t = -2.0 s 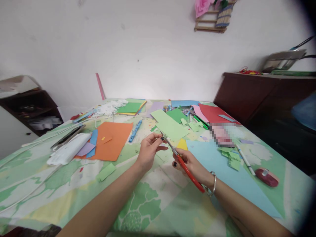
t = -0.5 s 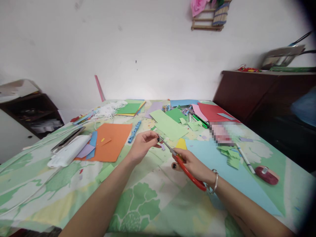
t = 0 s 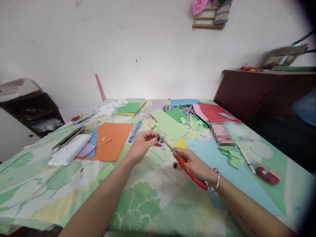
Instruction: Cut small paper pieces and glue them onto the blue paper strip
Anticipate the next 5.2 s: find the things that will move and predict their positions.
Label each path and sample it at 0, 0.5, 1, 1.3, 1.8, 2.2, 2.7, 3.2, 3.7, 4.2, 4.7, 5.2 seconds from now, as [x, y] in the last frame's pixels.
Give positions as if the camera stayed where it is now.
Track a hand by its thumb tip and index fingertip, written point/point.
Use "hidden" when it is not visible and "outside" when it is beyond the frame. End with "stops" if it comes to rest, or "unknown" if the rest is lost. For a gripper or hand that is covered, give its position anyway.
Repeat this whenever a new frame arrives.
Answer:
red and yellow handled scissors: [181, 159] [181, 159] [182, 157] [179, 159] [179, 159] [180, 159] [184, 151] [201, 145] [208, 149] stops
tiny light green paper piece: [161, 137] [161, 137] [161, 135] [161, 137] [161, 136] [161, 137] [163, 139] [166, 143] [172, 151] [173, 151] stops
left hand: [160, 139]/[160, 139] [160, 139]/[160, 138] [160, 139]/[160, 140] [161, 139]/[163, 139] [162, 139]/[163, 139] [162, 139]/[163, 138] [162, 139]/[163, 140] [169, 142]/[168, 146] [177, 149]/[176, 152] [177, 151]/[178, 153] [176, 150]/[178, 151] [174, 149]/[176, 149]
right hand: [174, 164]/[181, 162] [174, 164]/[182, 162] [174, 162]/[184, 159] [174, 165]/[182, 160] [174, 164]/[181, 160] [174, 163]/[183, 159] [179, 157]/[185, 155] [203, 149]/[203, 143] [176, 153]/[171, 147] [176, 152]/[171, 149] [178, 151]/[171, 148] [177, 150]/[173, 147]

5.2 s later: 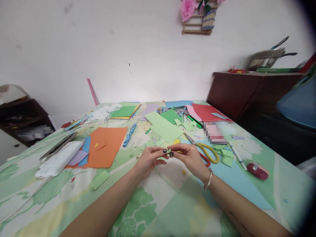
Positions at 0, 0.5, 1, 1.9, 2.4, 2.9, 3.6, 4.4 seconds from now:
tiny light green paper piece: [168, 151] [169, 152] [171, 142] [169, 140] hidden hidden hidden hidden
lavender paper strip: hidden hidden [160, 150] [160, 150] [154, 142] [152, 147] [155, 135] [161, 137]
left hand: [167, 151]/[169, 151] [168, 153]/[170, 155] [158, 152]/[161, 151] [155, 151]/[159, 147] [149, 148]/[154, 145] [149, 143]/[151, 139] [155, 143]/[155, 143] [164, 148]/[163, 148]
right hand: [171, 153]/[167, 149] [172, 152]/[167, 150] [173, 143]/[171, 143] [169, 137]/[170, 138] [160, 147]/[162, 147] [161, 150]/[158, 151] [162, 145]/[161, 142] [166, 148]/[166, 147]

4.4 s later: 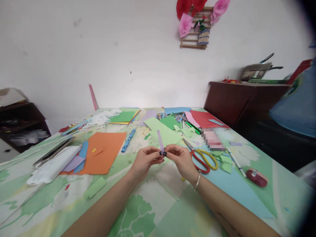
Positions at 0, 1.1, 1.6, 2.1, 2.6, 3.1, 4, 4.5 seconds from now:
red and yellow handled scissors: [200, 157] [200, 157] [200, 157] [200, 157] [200, 157] [198, 156] [179, 157] [177, 159]
lavender paper strip: [160, 142] [162, 142] [165, 144] [165, 145] [163, 145] [158, 143] [154, 132] [159, 135]
left hand: [163, 152]/[162, 153] [165, 153]/[164, 155] [166, 154]/[164, 157] [163, 157]/[160, 161] [163, 157]/[160, 161] [165, 154]/[157, 156] [153, 142]/[155, 142] [155, 144]/[152, 143]
right hand: [165, 153]/[166, 152] [166, 154]/[169, 149] [165, 153]/[166, 154] [163, 156]/[164, 155] [177, 157]/[174, 154] [199, 162]/[200, 150] [172, 162]/[173, 157] [171, 165]/[171, 161]

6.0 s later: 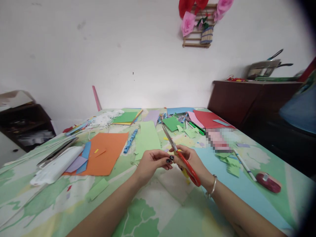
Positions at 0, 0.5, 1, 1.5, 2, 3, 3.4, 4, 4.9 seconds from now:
red and yellow handled scissors: [181, 157] [180, 161] [176, 163] [176, 163] [175, 164] [177, 163] [177, 162] [175, 164] [174, 165]
tiny lavender paper piece: [170, 157] [164, 151] [162, 150] [162, 151] [160, 153] [157, 151] [158, 145] [159, 148] [157, 148]
left hand: [172, 158]/[172, 158] [165, 150]/[163, 151] [163, 149]/[161, 149] [162, 149]/[162, 148] [159, 152]/[161, 150] [157, 151]/[156, 150] [156, 144]/[156, 144] [160, 147]/[157, 146] [158, 148]/[154, 144]
right hand: [170, 159]/[171, 153] [169, 163]/[171, 157] [169, 166]/[171, 158] [168, 166]/[171, 158] [168, 167]/[171, 159] [170, 166]/[173, 159] [170, 163]/[173, 158] [168, 166]/[172, 158] [167, 167]/[171, 159]

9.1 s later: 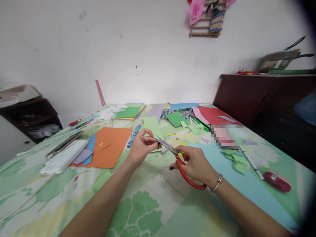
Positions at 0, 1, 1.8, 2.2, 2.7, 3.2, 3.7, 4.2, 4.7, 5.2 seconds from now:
left hand: [161, 144]/[152, 137] [161, 143]/[154, 136] [161, 143]/[154, 137] [158, 144]/[152, 135] [160, 143]/[152, 135] [160, 145]/[154, 136] [156, 149]/[152, 135] [156, 149]/[151, 135] [155, 148]/[151, 135] [159, 144]/[153, 136]

